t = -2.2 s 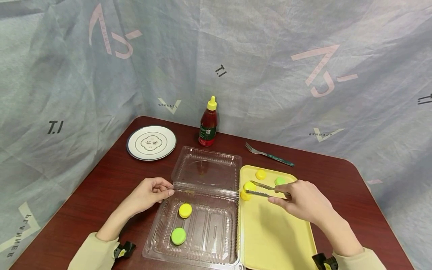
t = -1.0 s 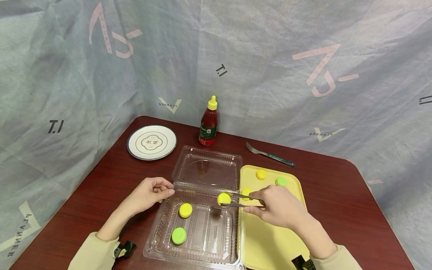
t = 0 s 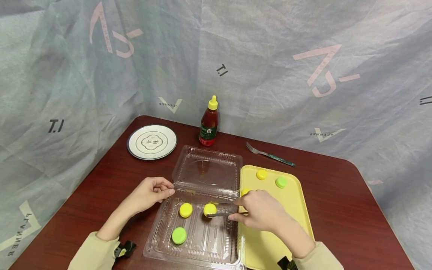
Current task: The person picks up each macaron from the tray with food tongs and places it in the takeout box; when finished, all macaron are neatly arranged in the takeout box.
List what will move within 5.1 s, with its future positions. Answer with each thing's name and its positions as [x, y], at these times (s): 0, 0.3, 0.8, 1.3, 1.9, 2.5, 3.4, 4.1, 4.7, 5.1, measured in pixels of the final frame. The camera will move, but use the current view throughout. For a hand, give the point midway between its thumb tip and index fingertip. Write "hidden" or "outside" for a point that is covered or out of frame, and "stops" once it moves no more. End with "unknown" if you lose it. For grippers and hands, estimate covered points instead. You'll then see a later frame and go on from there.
metal food tongs: [227, 211] [225, 211] [221, 211] [220, 211] [220, 211] [220, 211] [228, 203] [251, 195] [266, 186] [279, 180]
right hand: [239, 217] [237, 219] [233, 219] [231, 218] [230, 218] [229, 218] [235, 211] [252, 202] [269, 190] [283, 187]

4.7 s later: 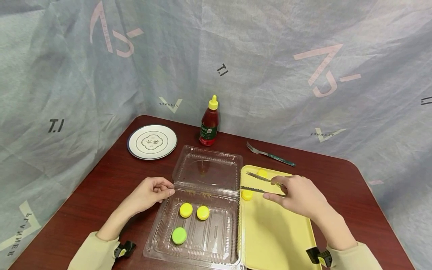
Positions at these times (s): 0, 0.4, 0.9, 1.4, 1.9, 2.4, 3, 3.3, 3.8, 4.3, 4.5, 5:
metal food tongs: [266, 186] [279, 181] [290, 179] [298, 182] [299, 185] [298, 187] [299, 186] [300, 185] [296, 183] [289, 184] [286, 184] [279, 187]
green macaron: [282, 182] [282, 182] [282, 182] [282, 182] [282, 182] [282, 182] [282, 182] [283, 181] [278, 178] [270, 179] [267, 179] [259, 182]
right hand: [269, 191] [283, 187] [295, 187] [301, 189] [302, 192] [301, 193] [302, 193] [301, 191] [297, 189] [291, 189] [288, 189] [281, 192]

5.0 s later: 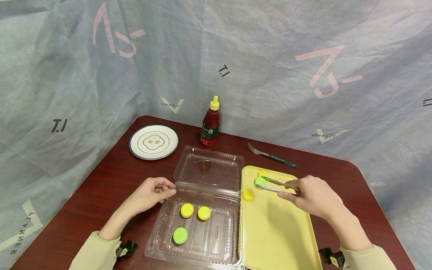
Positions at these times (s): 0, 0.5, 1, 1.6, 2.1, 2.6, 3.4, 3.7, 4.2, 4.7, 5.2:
metal food tongs: [280, 187] [269, 191] [256, 196] [241, 206] [231, 218] [224, 224] [219, 233] [218, 233] [219, 233] [218, 231] [228, 218]
green macaron: [260, 182] [249, 186] [235, 193] [221, 205] [212, 218] [206, 226] [201, 235] stops
right hand: [282, 193] [272, 196] [261, 203] [246, 211] [237, 222] [235, 231] [231, 239] [231, 239] [230, 240] [229, 237] [235, 223]

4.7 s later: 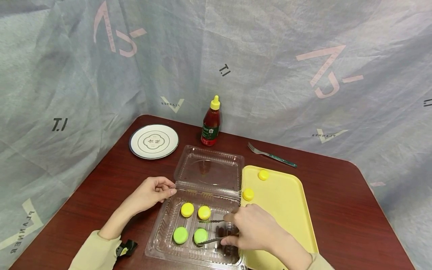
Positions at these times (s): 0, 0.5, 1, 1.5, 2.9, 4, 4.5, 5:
metal food tongs: [219, 230] [228, 218] [255, 189] [276, 176] [278, 180] stops
right hand: [229, 236] [235, 223] [260, 195] [278, 181] [282, 184] stops

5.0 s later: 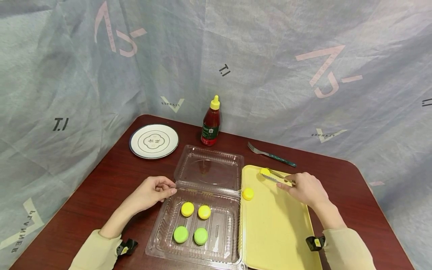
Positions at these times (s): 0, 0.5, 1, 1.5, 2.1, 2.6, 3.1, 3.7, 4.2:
metal food tongs: [279, 178] [278, 177] [273, 178] [266, 181] [256, 190] [250, 199] [244, 207] [240, 213] [239, 214]
yellow macaron: [265, 173] [262, 171] [256, 172] [248, 175] [237, 185] [230, 195] [225, 205] [222, 210] [222, 212]
right hand: [282, 183] [281, 182] [276, 182] [269, 187] [263, 199] [257, 207] [251, 214] [246, 218] [248, 223]

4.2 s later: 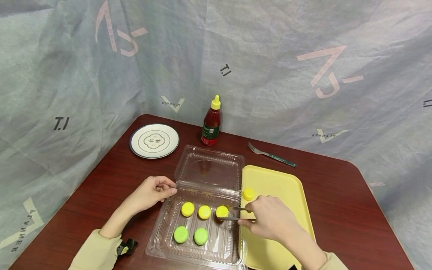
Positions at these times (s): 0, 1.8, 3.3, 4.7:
metal food tongs: [239, 214] [237, 215] [249, 200] [267, 190]
right hand: [248, 223] [247, 222] [257, 205] [272, 192]

